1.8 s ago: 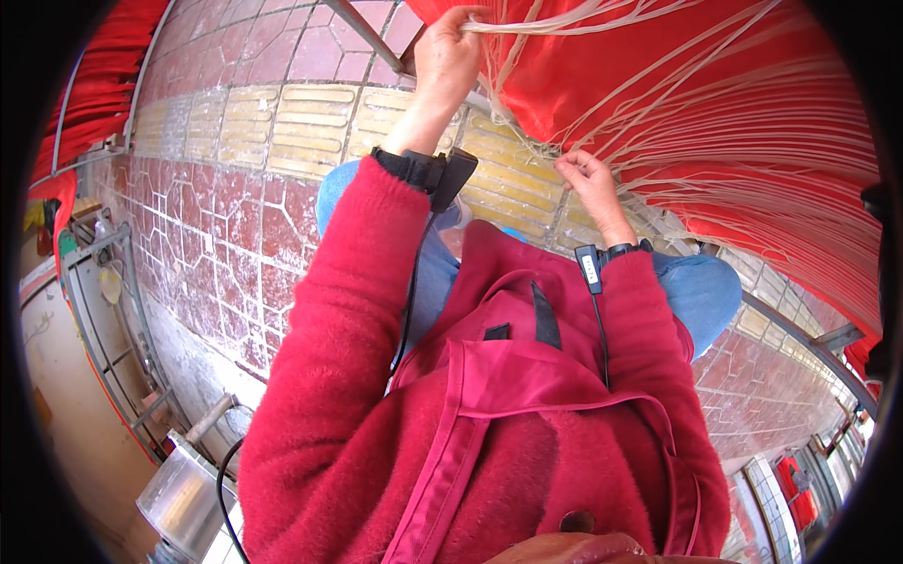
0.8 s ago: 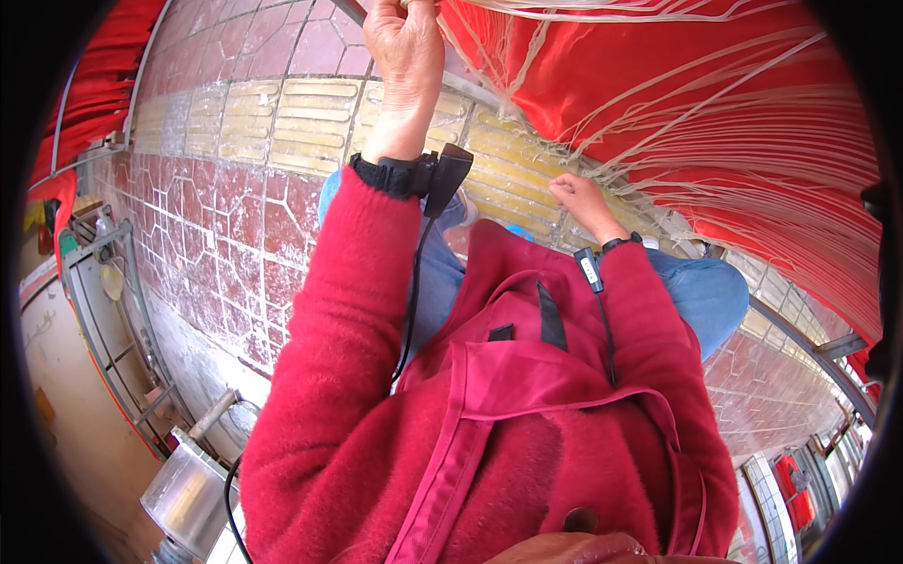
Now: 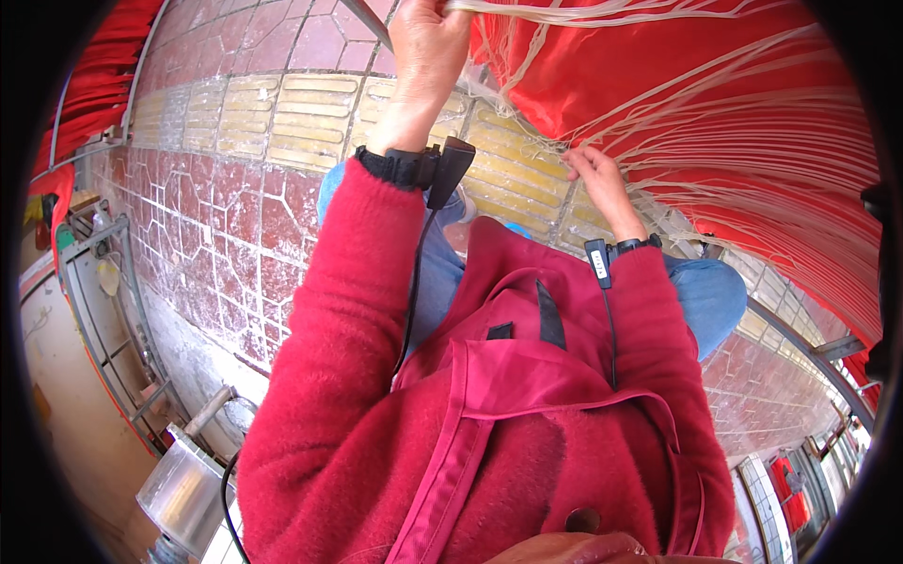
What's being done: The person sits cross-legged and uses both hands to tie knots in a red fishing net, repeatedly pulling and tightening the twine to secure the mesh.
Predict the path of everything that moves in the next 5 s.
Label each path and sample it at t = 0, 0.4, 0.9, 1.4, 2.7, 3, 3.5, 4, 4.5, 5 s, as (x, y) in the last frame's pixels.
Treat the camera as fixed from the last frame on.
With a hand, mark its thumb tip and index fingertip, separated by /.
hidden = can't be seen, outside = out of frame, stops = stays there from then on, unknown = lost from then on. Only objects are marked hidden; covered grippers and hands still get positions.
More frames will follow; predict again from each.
bunch of pale strands: (487, 8) (526, 34) (567, 60) (578, 61) stops
single loose pale strand: (562, 148) (555, 143) (550, 168) (559, 158) (564, 160) (560, 153) (555, 159) (564, 158) (556, 147) (567, 154)
left hand: outside (509, 47)/(500, 33) (536, 70)/(520, 41) (538, 152)/(523, 140) (549, 149)/(551, 149) (517, 138)/(513, 136) (548, 151)/(547, 146) (561, 153)/(561, 151) (525, 131)/(525, 124) (489, 112)/(487, 103)
right hand: (573, 156)/(566, 160) (568, 149)/(560, 151) (557, 176)/(547, 185) (606, 154)/(583, 163) (575, 181)/(581, 166) (588, 167)/(597, 149) (557, 164)/(555, 169) (562, 161)/(560, 165) (596, 145)/(593, 145) (610, 148)/(607, 154)

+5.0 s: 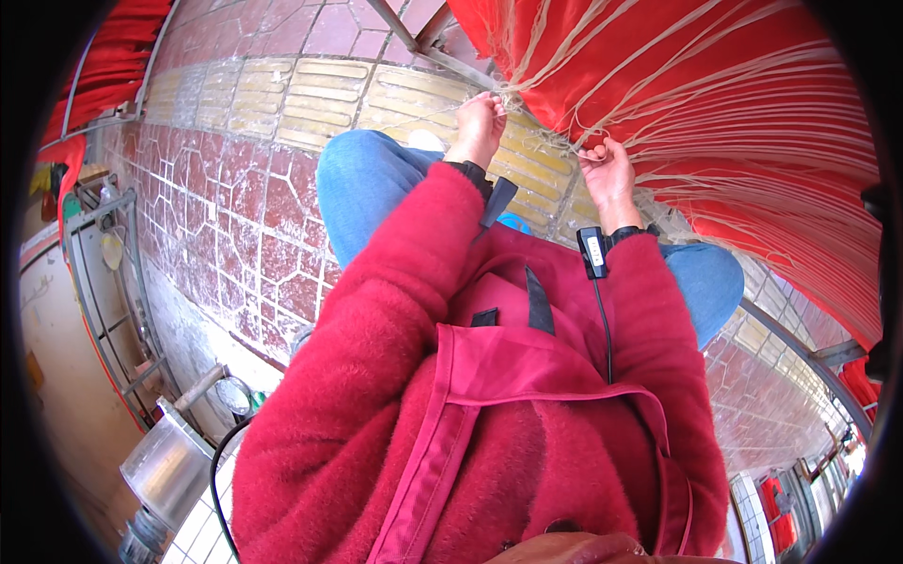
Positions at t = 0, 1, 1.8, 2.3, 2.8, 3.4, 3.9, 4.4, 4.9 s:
single loose pale strand: (564, 141) hidden (580, 140) (612, 109) (620, 89) (596, 107) (598, 93) hidden hidden
left hand: (491, 98)/(489, 89) (513, 164)/(512, 164) (573, 122)/(581, 130) (582, 189)/(589, 187) (607, 54)/(639, 37) (623, 84)/(654, 67) (598, 100)/(618, 78) (593, 110)/(599, 83) (597, 90)/(602, 52)
right hand: (607, 137)/(605, 143) (539, 131)/(549, 121) (548, 172)/(543, 164) (618, 93)/(595, 91) (604, 133)/(580, 130) (584, 128)/(576, 110) (577, 109)/(575, 101) (575, 119)/(573, 119) (570, 83)/(568, 68)

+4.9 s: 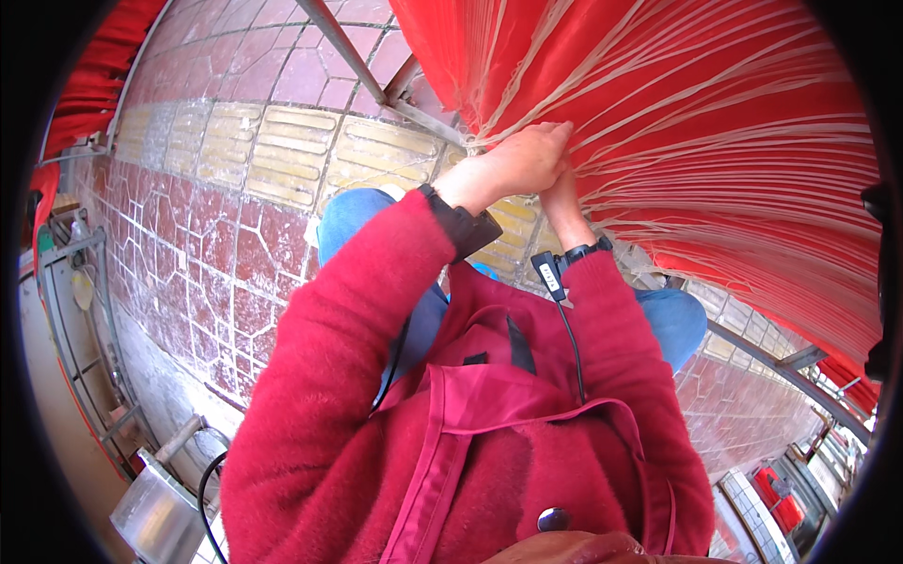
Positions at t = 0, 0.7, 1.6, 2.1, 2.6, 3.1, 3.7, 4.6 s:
bunch of pale strands: (553, 99) (531, 98) (548, 109) (564, 77) (551, 88) (547, 72) (524, 113) (504, 134)
single loose pale strand: hidden hidden hidden (588, 102) (620, 92) (618, 101) (540, 121) (486, 165)
left hand: (566, 157)/(571, 117) (519, 102)/(525, 93) (543, 128)/(546, 104) (570, 98)/(574, 84) (587, 112)/(588, 101) (583, 93)/(586, 92) (542, 116)/(537, 101) (507, 138)/(500, 125)
right hand: (539, 146)/(536, 130) (523, 119)/(525, 109) (514, 149)/(518, 140) (602, 104)/(601, 84) (649, 80)/(644, 78) (664, 102)/(652, 89) (548, 136)/(544, 126) (496, 182)/(492, 173)

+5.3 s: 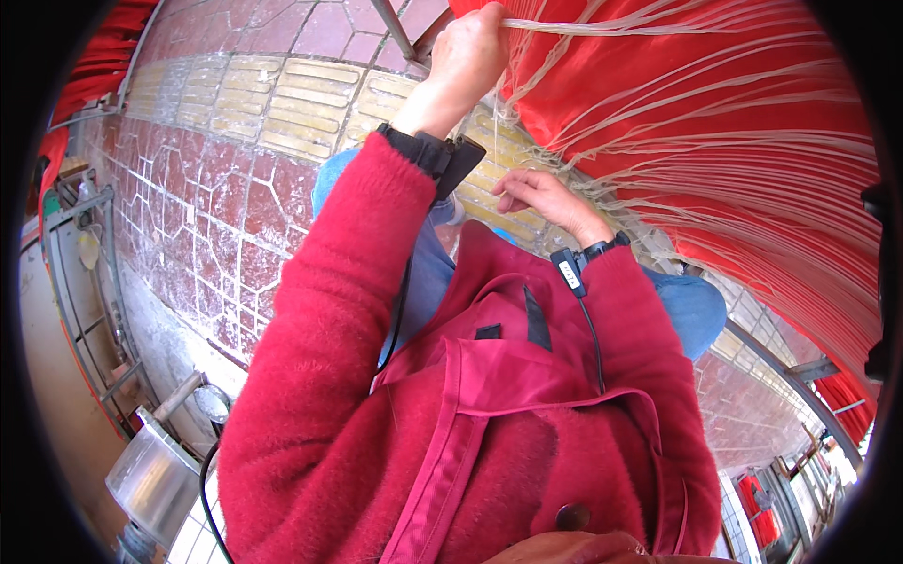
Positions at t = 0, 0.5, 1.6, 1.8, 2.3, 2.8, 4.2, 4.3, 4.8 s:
bunch of pale strands: (529, 25) (522, 6) (551, 53) (586, 82) stops
single loose pale strand: (497, 148) (498, 161) (532, 171) (559, 178) (572, 165) (607, 175) (721, 263) (658, 270) (536, 99)
left hand: (500, 24)/(500, 21) outside (539, 66)/(524, 51) (533, 88)/(528, 78) (516, 156)/(533, 156) (515, 143)/(515, 140) (527, 108)/(527, 119) (533, 87)/(544, 100) (536, 66)/(548, 59)
right hand: (509, 182)/(497, 193) (502, 203)/(489, 217) (562, 159)/(538, 164) (588, 155)/(560, 157) (657, 151)/(615, 142) (732, 189)/(698, 169) (869, 295)/(863, 324) (780, 220)/(755, 220) (597, 201)/(596, 191)

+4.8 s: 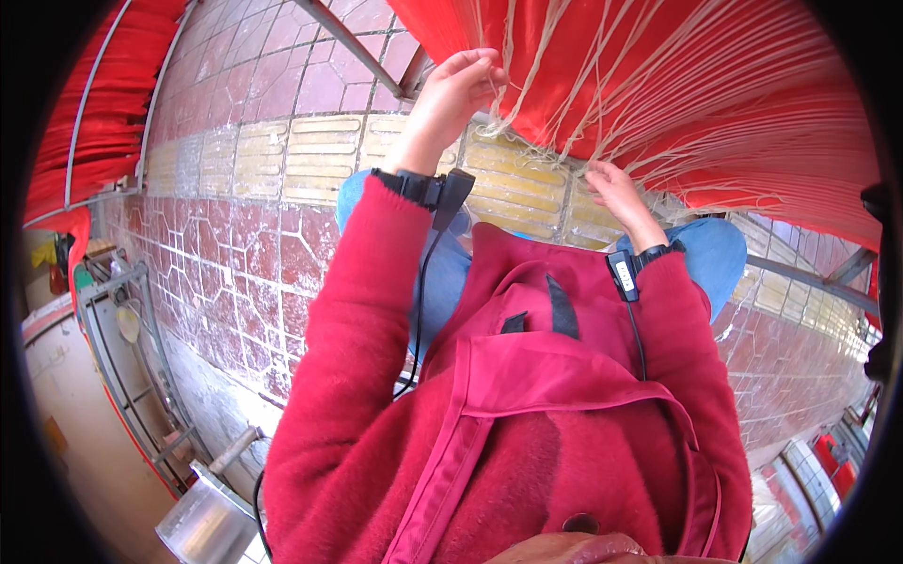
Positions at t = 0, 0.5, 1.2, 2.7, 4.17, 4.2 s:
single loose pale strand: (494, 87) (538, 97) (549, 92) (555, 106) (542, 97) (542, 99)
left hand: (483, 61)/(493, 53) (510, 68)/(534, 55) (512, 55)/(537, 42) (536, 76)/(547, 87) (534, 91)/(531, 91) (538, 91)/(535, 95)
right hand: (586, 168)/(585, 162) (530, 157)/(526, 136) (529, 144)/(529, 134) (567, 111)/(557, 109) (545, 108)/(542, 105) (547, 107)/(545, 104)

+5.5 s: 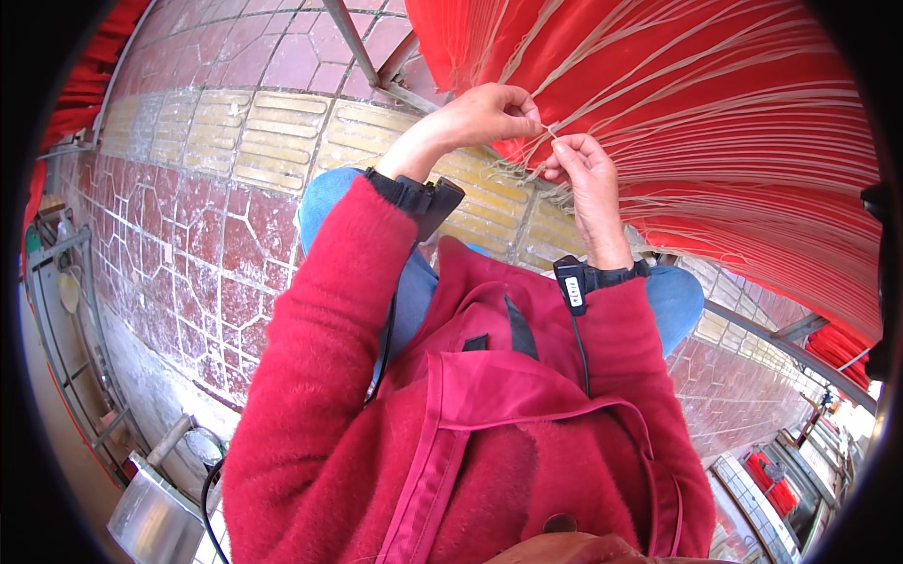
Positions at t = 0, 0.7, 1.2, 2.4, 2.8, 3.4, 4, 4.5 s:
bunch of pale strands: (567, 65) (567, 65) (567, 65) (567, 65) (609, 31) (623, 44) (621, 40) (584, 16)
single loose pale strand: (550, 131) (567, 134) (525, 132) hidden hidden hidden hidden hidden
left hand: (541, 126)/(531, 126) (531, 135)/(526, 129) (521, 94)/(504, 89) (519, 147)/(514, 131) (508, 142)/(506, 143) (605, 38)/(588, 25) (621, 61)/(612, 60) (586, 42)/(585, 31)
right hand: (560, 142)/(556, 145) (575, 152)/(570, 151) (529, 136)/(531, 136) (555, 109)/(570, 87) (632, 29)/(647, 21) (654, 36)/(641, 35) (659, 66)/(642, 64) (649, 89)/(620, 77)

